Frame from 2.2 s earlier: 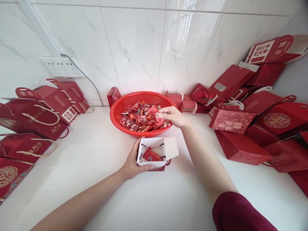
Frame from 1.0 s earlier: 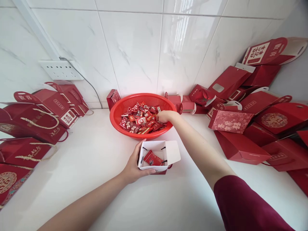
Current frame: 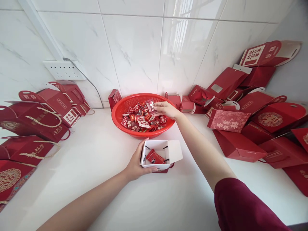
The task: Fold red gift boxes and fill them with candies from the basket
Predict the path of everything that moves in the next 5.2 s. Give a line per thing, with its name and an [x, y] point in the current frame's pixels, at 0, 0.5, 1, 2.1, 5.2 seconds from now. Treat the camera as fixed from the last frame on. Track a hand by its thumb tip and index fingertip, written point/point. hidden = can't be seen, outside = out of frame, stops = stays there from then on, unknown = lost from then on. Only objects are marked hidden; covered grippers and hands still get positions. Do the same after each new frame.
red gift box with cord handles: [157, 157] [158, 158] [162, 161] [164, 168] [11, 141]
dark red patterned candy packet: [151, 107] [156, 144] [157, 161] hidden hidden
left hand: [157, 169]/[149, 139] [157, 169]/[151, 139] [137, 157]/[139, 138] [153, 178]/[153, 156] [109, 149]/[113, 138]
right hand: [151, 108]/[150, 109] [160, 136]/[156, 134] [186, 151]/[183, 154] [169, 164]/[172, 138] [210, 133]/[210, 128]

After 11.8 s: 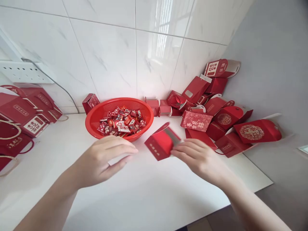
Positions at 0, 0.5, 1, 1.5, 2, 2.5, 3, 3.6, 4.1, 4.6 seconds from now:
red gift box with gold lettering: [162, 142] [149, 152] [149, 160] [142, 158] [141, 161] [142, 167] [142, 166] [135, 159] [133, 156] [133, 157]
left hand: [126, 156]/[136, 154] [145, 145]/[152, 149] [137, 162]/[137, 161] [127, 159]/[131, 158] [140, 177]/[133, 164] [143, 187]/[132, 173] [143, 178]/[139, 145] [136, 170]/[130, 144] [134, 168]/[129, 144] [134, 170]/[130, 144]
right hand: [185, 158]/[172, 157] [165, 131]/[156, 132] [148, 152]/[144, 157] [160, 149]/[151, 153] [155, 155]/[151, 160] [147, 151]/[143, 145] [139, 144]/[138, 152] [150, 137]/[147, 141] [133, 132]/[132, 132] [129, 124]/[121, 121]

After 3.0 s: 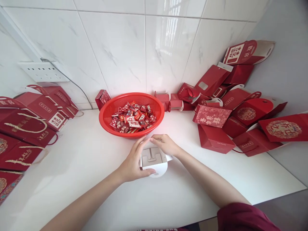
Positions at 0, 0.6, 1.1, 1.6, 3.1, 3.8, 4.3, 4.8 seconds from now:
red gift box with gold lettering: [154, 160] [147, 153] [145, 150] [145, 151] [145, 151] [145, 152] [148, 153] [147, 155]
red candy packet with round emblem: hidden hidden hidden hidden [130, 119] [143, 160] stops
left hand: [155, 172]/[150, 139] [148, 164]/[142, 138] [146, 162]/[141, 138] [146, 163]/[141, 138] [146, 163]/[141, 137] [146, 163]/[141, 137] [145, 168]/[140, 138] [115, 117]/[118, 116]
right hand: [150, 139]/[149, 146] [162, 132]/[158, 135] [144, 126]/[143, 126] [139, 118]/[131, 115] [132, 121]/[123, 117] [149, 141]/[150, 145] [149, 168]/[148, 145] [149, 168]/[147, 147]

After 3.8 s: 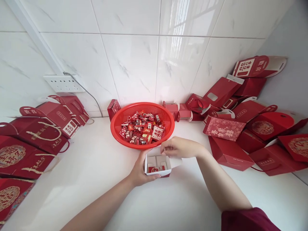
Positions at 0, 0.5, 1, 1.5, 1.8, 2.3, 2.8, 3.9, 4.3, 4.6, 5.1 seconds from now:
red gift box with gold lettering: [158, 164] [161, 166] [160, 168] [161, 167] [160, 167] [160, 167] [160, 166] [161, 166] [160, 172] [160, 174] [159, 176]
red candy packet with pale dots: hidden hidden hidden [132, 126] [136, 119] [133, 121] [163, 165] [163, 165] [163, 165] [163, 165] hidden
red and gold wrapped candy: hidden hidden hidden hidden hidden hidden [148, 125] [163, 176] [163, 176] [163, 176] hidden
left hand: [160, 178]/[153, 149] [159, 184]/[153, 149] [129, 128]/[132, 126] [137, 132]/[136, 128] [139, 123]/[137, 120] [139, 113]/[136, 116] [148, 122]/[154, 120] [156, 150]/[165, 140] [135, 170]/[136, 165] [147, 185]/[150, 165] [150, 181]/[150, 161]
right hand: [163, 154]/[164, 157] [163, 183]/[161, 157] [163, 183]/[160, 159] [165, 185]/[160, 159] [164, 184]/[160, 159] [163, 184]/[160, 159] [163, 185]/[160, 159] [164, 186]/[162, 153] [191, 154]/[182, 143] [192, 191]/[177, 150] [165, 175]/[169, 149]

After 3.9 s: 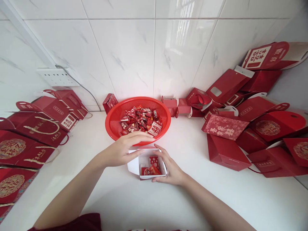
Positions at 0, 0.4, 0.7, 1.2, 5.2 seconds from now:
left hand: [143, 151]/[153, 141] [126, 167]/[127, 163] [136, 183]/[139, 164] [139, 178]/[140, 160] unknown
right hand: [153, 184]/[153, 152] [181, 155]/[174, 142] [177, 193]/[167, 151] [154, 174]/[161, 148] unknown

